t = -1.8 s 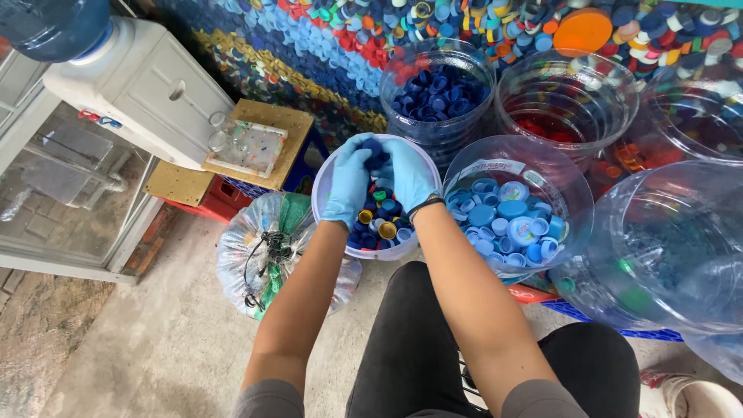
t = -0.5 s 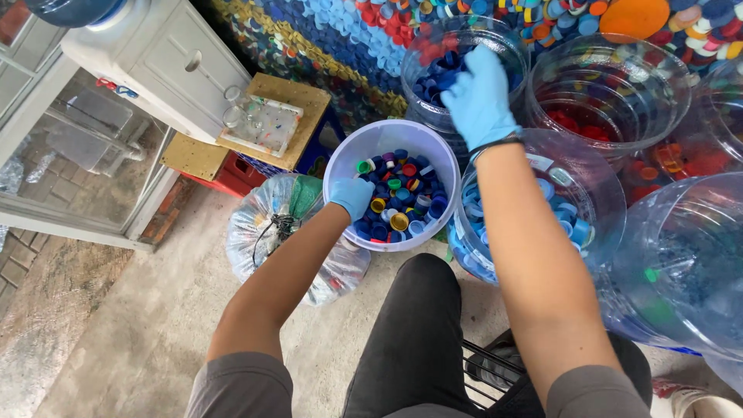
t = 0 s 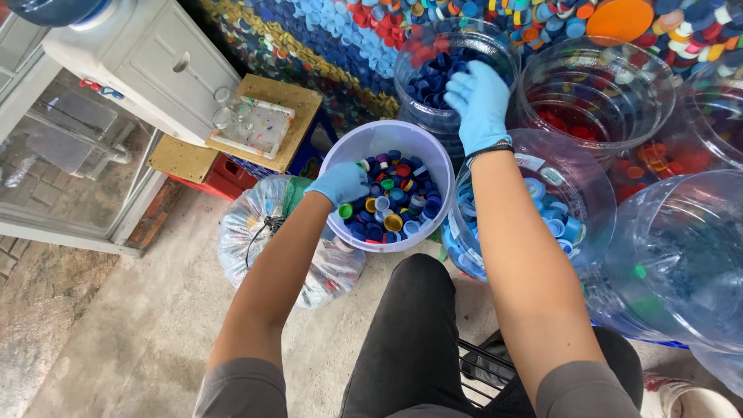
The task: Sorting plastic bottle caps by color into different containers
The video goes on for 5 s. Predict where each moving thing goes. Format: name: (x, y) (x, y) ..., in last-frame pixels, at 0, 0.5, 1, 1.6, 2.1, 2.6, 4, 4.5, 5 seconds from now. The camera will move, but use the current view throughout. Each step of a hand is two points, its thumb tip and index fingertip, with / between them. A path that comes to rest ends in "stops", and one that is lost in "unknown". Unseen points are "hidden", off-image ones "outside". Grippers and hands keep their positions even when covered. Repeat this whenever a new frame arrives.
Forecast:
left hand: (368, 189)/(363, 190) (394, 136)/(389, 104) (399, 192)/(392, 196) (420, 198)/(437, 192) (426, 206)/(431, 191) (424, 142)/(416, 121) (388, 192)/(385, 190) (408, 204)/(403, 197) (413, 196)/(412, 197)
right hand: (475, 63)/(467, 63) (400, 105)/(384, 117) (513, 27)/(510, 41) (443, 66)/(439, 68) (443, 80)/(444, 80) (402, 141)/(401, 127) (415, 190)/(416, 191) (411, 170)/(409, 168) (468, 77)/(479, 56)

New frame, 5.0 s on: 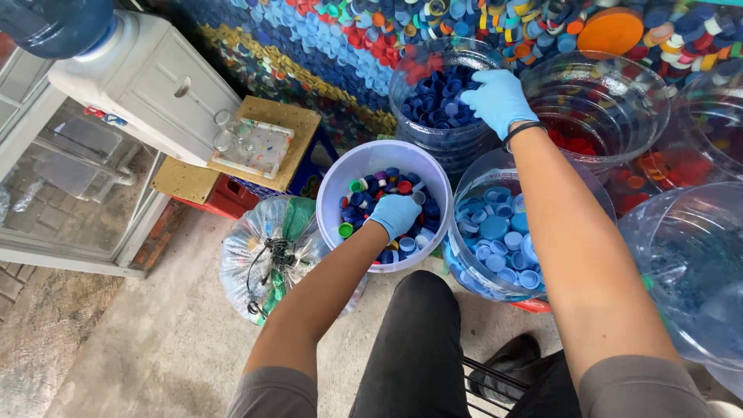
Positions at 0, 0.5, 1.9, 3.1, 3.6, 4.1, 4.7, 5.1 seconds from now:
left hand: (413, 213)/(412, 213) (407, 217)/(411, 215) (393, 155)/(395, 148) (441, 219)/(435, 195) (429, 208)/(431, 201) (405, 180)/(406, 173) (406, 183)/(396, 158) (380, 173)/(377, 141)
right hand: (462, 96)/(472, 75) (445, 115)/(444, 107) (380, 157)/(388, 165) (473, 73)/(471, 77) (478, 97)/(464, 94) (389, 159)/(394, 147) (386, 151)/(385, 154) (380, 155)/(372, 165)

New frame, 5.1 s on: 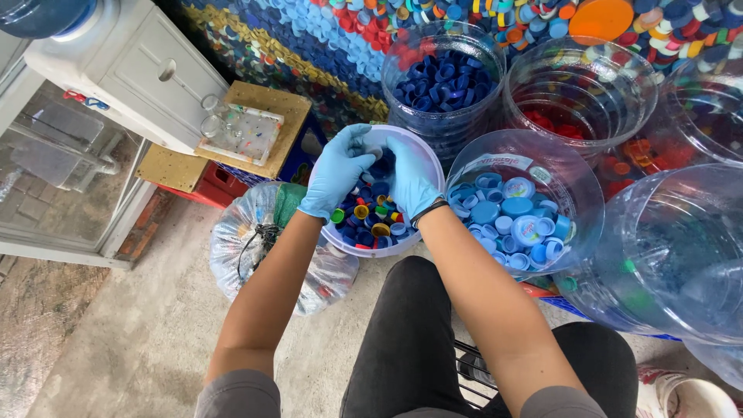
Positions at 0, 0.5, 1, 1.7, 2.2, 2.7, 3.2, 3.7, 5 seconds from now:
pale blue bottle cap: (374, 152) (373, 155) (373, 158) (512, 209) hidden hidden hidden hidden (567, 226)
handful of dark blue caps: (383, 164) (402, 130) hidden hidden hidden hidden hidden hidden hidden
left hand: (373, 159)/(370, 126) (347, 139)/(337, 125) (368, 153)/(366, 149) (402, 229)/(407, 204) (405, 229)/(411, 214) (491, 220)/(486, 198) (417, 164)/(418, 156) (409, 187)/(407, 182) (405, 185)/(401, 179)
right hand: (373, 141)/(365, 151) (402, 109)/(407, 113) (415, 98)/(403, 85) (509, 219)/(507, 205) (518, 239)/(522, 204) (458, 232)/(473, 188) (542, 213)/(551, 196) (531, 232)/(541, 213) (529, 248)/(547, 222)

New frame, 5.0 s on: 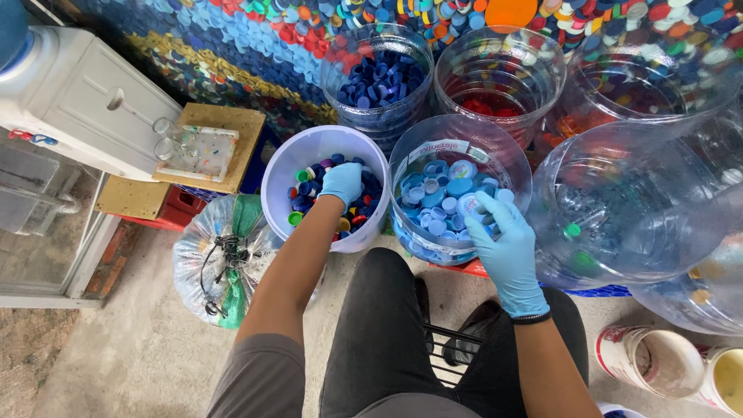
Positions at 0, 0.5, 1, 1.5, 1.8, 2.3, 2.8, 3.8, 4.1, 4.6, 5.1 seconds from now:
handful of dark blue caps: hidden hidden hidden hidden hidden hidden hidden (354, 167) (342, 165) (345, 154) hidden
gold bottle cap: hidden hidden hidden hidden hidden hidden hidden hidden hidden (324, 167) (322, 212)
left hand: (361, 182)/(357, 177) (410, 179)/(405, 157) (378, 177)/(379, 165) (347, 196)/(350, 190) (354, 200)/(354, 183) (362, 198)/(355, 195) (360, 196)/(357, 195) (335, 167)/(334, 167) (332, 159)/(330, 172) (316, 158)/(319, 168) (315, 221)/(331, 209)
right hand: (468, 220)/(478, 194) (439, 219)/(450, 182) (464, 211)/(478, 168) (466, 216)/(472, 189) (469, 218)/(476, 188) (469, 218)/(475, 188) (467, 214)/(474, 186) (345, 171)/(346, 154) (342, 163)/(345, 153) (324, 166)/(334, 151) (378, 66)/(405, 59)

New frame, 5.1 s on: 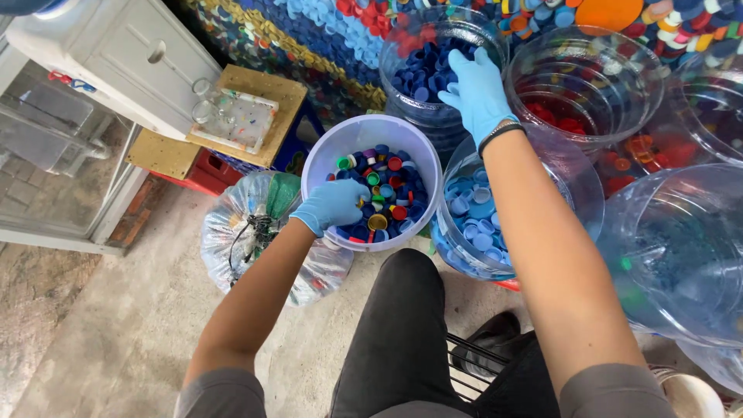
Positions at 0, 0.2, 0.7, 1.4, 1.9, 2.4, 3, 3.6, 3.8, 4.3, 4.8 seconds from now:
left hand: (353, 210)/(369, 200) (351, 222)/(371, 207) (361, 204)/(369, 190) (392, 178)/(379, 127) (352, 227)/(344, 224) (355, 222)/(356, 209) (349, 176)/(346, 175) (388, 172)/(383, 165) (386, 182)/(379, 161) (347, 217)/(351, 216) (360, 218)/(359, 203)
right hand: (454, 55)/(481, 50) (446, 73)/(459, 56) (393, 162)/(393, 144) (392, 117)/(384, 120) (497, 28)/(487, 39) (368, 179)/(364, 187) (372, 185)/(365, 182) (373, 167)/(374, 155) (380, 150)/(386, 147) (482, 18)/(487, 31) (441, 106)/(437, 91)

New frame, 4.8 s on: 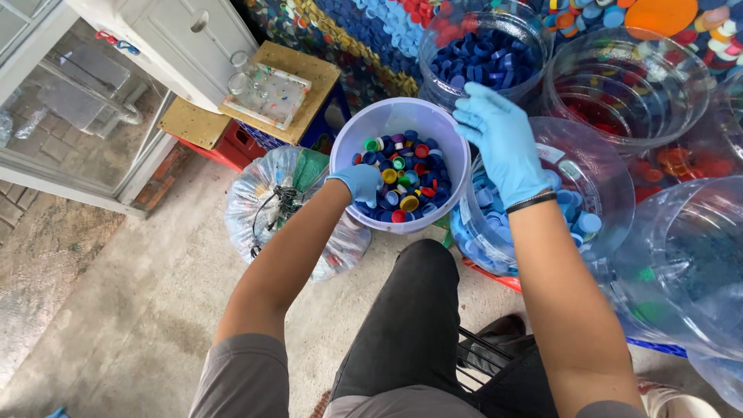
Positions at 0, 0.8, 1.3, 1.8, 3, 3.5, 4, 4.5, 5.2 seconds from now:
handful of dark blue caps: hidden hidden hidden hidden hidden (401, 143) (466, 103) hidden hidden
left hand: (377, 205)/(377, 191) (411, 158)/(401, 111) (362, 194)/(368, 187) (362, 198)/(370, 188) (372, 192)/(380, 185) (410, 158)/(416, 125) (401, 130)/(396, 99) (381, 217)/(392, 182) (377, 203)/(387, 178)
right hand: (473, 96)/(470, 82) (437, 101)/(444, 102) (485, 48)/(499, 49) (458, 100)/(457, 80) (444, 131)/(441, 123) (422, 128)/(409, 141) (479, 76)/(469, 78) (551, 25)/(526, 49) (441, 111)/(433, 104)

